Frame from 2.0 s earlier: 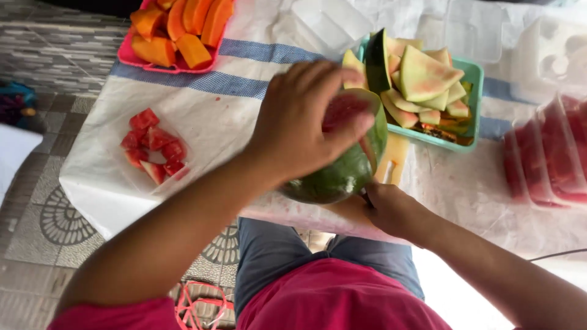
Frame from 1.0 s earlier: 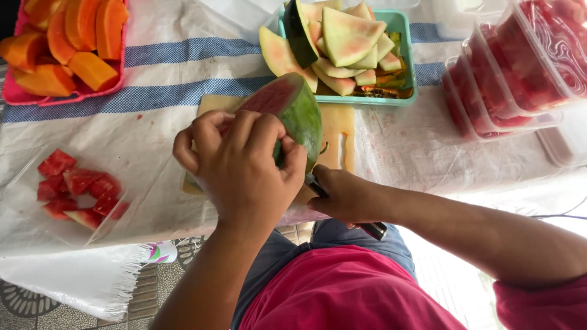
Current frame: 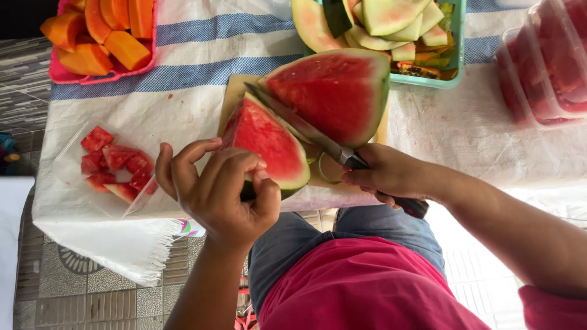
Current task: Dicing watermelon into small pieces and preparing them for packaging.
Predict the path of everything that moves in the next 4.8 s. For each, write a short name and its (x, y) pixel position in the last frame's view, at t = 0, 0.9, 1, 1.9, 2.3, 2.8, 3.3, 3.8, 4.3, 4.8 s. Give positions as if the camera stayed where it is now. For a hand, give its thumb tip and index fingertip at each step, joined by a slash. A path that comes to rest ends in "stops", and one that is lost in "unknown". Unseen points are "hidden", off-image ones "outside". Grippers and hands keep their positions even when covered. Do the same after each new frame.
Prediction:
black-handled kitchen knife: (323, 140) (342, 147) (346, 146) (349, 152) (352, 155) (421, 126) (420, 91) (378, 110) (409, 71) (370, 76)
watermelon chunk with curly stem: (332, 93) (332, 93) (332, 93) (332, 93) (332, 93) (332, 93) (326, 125) (288, 143) (308, 128) (301, 122)
large watermelon quarter: (264, 147) (241, 168) (237, 166) (213, 86) (198, 29) (200, 22) stops
left hand: (254, 171)/(259, 175) (202, 226)/(184, 207) (187, 222)/(184, 202) (145, 130)/(184, 111) (143, 61)/(149, 66) (246, 66)/(245, 66) (261, 99)/(287, 100) (238, 133)/(196, 84) (282, 159)/(232, 144) (247, 154)/(239, 134)
right hand: (347, 178)/(355, 177) (363, 192)/(362, 191) (366, 191)/(364, 191) (367, 192)/(372, 192) (368, 193)/(373, 194) (416, 184)/(413, 175) (407, 173)/(407, 161) (381, 190)/(383, 180) (395, 139)/(398, 132) (366, 139)/(369, 126)

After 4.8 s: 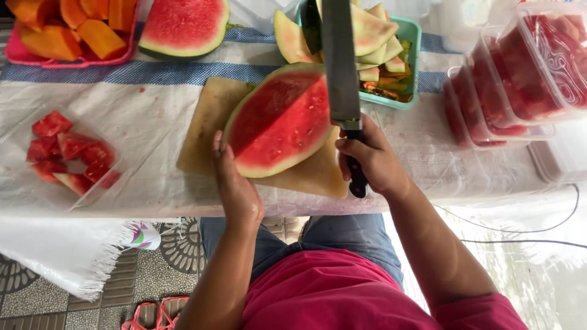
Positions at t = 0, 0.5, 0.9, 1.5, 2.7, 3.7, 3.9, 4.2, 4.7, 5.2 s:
black-handled kitchen knife: (344, 87) (296, 98) (326, 135) (321, 135) (307, 132) (267, 110) (272, 113) (283, 121) (324, 126) (332, 136)
watermelon chunk with curly stem: (280, 119) (235, 128) (232, 125) (224, 119) (218, 106) (222, 138) (221, 138) (225, 145) (237, 148) (244, 152)
left hand: (224, 145)/(217, 128) (199, 166)/(184, 137) (220, 173)/(184, 139) (211, 169)/(186, 134) (199, 164)/(185, 114) (206, 185)/(189, 125) (209, 189)/(180, 136) (201, 186)/(182, 155) (236, 209)/(201, 171) (230, 190)/(194, 165)
right hand: (337, 144)/(340, 132) (317, 154)/(323, 147) (360, 174)/(368, 163) (354, 174)/(369, 167) (345, 158)/(346, 148) (301, 128)/(295, 124) (313, 136)/(309, 126) (321, 149)/(324, 139) (346, 173)/(352, 167) (355, 183)/(358, 176)

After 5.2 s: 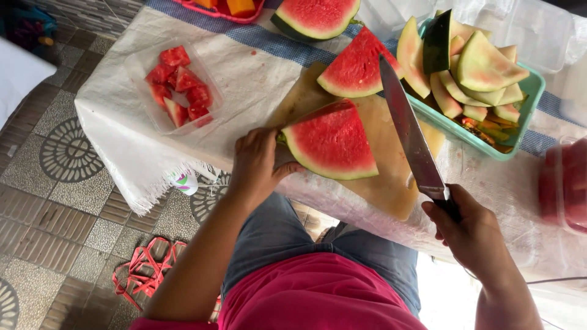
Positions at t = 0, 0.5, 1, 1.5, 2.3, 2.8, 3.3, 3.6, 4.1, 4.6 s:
black-handled kitchen knife: (420, 156) (394, 168) (398, 166) (396, 165) (393, 169) (385, 163) (375, 161) (370, 156) stops
left hand: (304, 170)/(281, 135) (334, 187)/(296, 123) (327, 184)/(295, 121) (326, 184)/(298, 121) (325, 182)/(304, 123) (325, 179)/(301, 122) (326, 174)/(305, 121) (330, 176)/(308, 119) (326, 172)/(303, 116) (322, 177)/(296, 122)
right hand: (427, 210)/(432, 204) (423, 213)/(434, 200) (431, 212)/(441, 201) (430, 209)/(440, 202) (423, 209)/(435, 201) (425, 207)/(434, 204) (406, 187)/(406, 175) (394, 178)/(399, 169) (420, 194)/(413, 180) (413, 183)/(406, 173)

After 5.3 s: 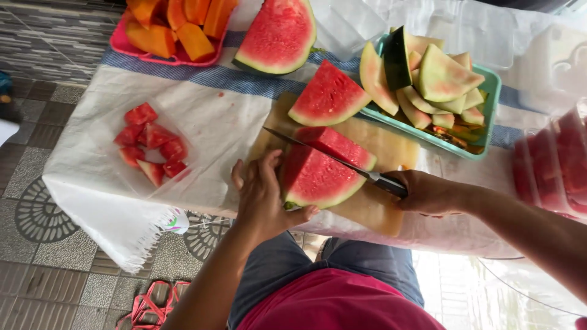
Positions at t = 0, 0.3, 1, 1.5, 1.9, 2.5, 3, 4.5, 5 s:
black-handled kitchen knife: (350, 166) (350, 167) (350, 173) (363, 166) (366, 168) (346, 166) (389, 113) (529, 195) (504, 127)
watermelon chunk with curly stem: (321, 176) (319, 177) (320, 181) (319, 181) (319, 181) (319, 181) (325, 188) (368, 192) (378, 236)
large watermelon quarter: (277, 37) (277, 37) (277, 37) (277, 35) (279, 39) (263, 69) stops
thick watermelon slice: (339, 147) (339, 147) (339, 147) (339, 147) (339, 147) (339, 147) (339, 147) (491, 133) (349, 155)
left hand: (311, 214)/(277, 152) (310, 215)/(278, 155) (309, 224)/(281, 151) (289, 85)/(270, 59) (291, 88)/(277, 65) (306, 164)/(266, 114) (337, 221)/(357, 197) (373, 187)/(333, 138) (305, 169)/(329, 129)
right hand: (391, 196)/(385, 193) (397, 214)/(396, 207) (392, 226)/(394, 220) (394, 200)/(397, 180) (411, 188)/(405, 193) (398, 189)/(397, 188) (396, 188)/(415, 183) (532, 157)/(532, 153) (395, 172)/(420, 179)

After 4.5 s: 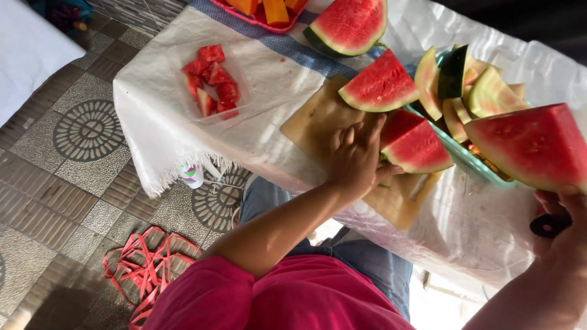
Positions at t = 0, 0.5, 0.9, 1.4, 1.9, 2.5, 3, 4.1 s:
black-handled kitchen knife: (552, 224) (552, 130) (510, 95) (447, 154) (403, 190) (401, 191) (400, 186) (410, 180)
thick watermelon slice: (534, 147) (402, 114) (363, 120) (355, 91) (374, 84) (368, 74) (380, 101) (362, 101)
left hand: (403, 169)/(381, 114) (351, 127)/(381, 104) (317, 95)/(344, 83) (330, 40)/(361, 56) (351, 31)/(369, 29) (338, 24)/(352, 5) (360, 51)/(380, 47) (325, 49)/(340, 52)
right hand: (565, 186)/(566, 185) (433, 154)/(454, 166) (377, 169)/(402, 173) (444, 217)/(433, 204) (433, 233)/(431, 231) (431, 232)/(429, 235) (427, 224)/(427, 219) (431, 220)/(434, 217)

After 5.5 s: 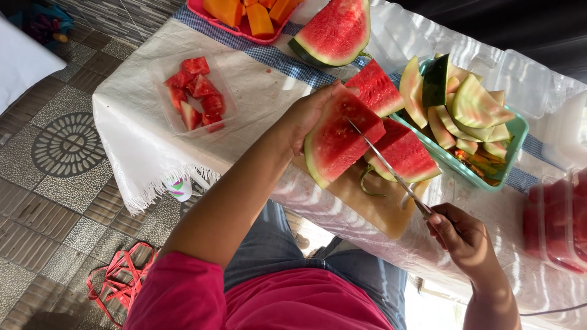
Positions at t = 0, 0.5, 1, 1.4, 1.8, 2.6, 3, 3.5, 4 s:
black-handled kitchen knife: (404, 183) (416, 189) (411, 199) (398, 192) (407, 195) (288, 97) (287, 94) (246, 89) (238, 92)
thick watermelon slice: (339, 134) (339, 126) (339, 122) (353, 134) (349, 122) (183, 65) (185, 67) (169, 77) (165, 77)
left hand: (339, 79)/(360, 89) (339, 75)/(350, 96) (330, 61)/(352, 70) (346, 76)/(359, 95) (334, 64)/(355, 89) (171, 1)/(170, 3) (178, 13)/(173, 7) (156, 18)/(153, 17) (153, 21)/(147, 33)
right hand: (433, 217)/(431, 234) (453, 229)/(445, 241) (448, 238)/(444, 254) (425, 222)/(423, 236) (438, 221)/(437, 243) (309, 119)/(300, 90) (304, 110)/(293, 82) (259, 95)/(249, 81) (248, 100)/(239, 85)

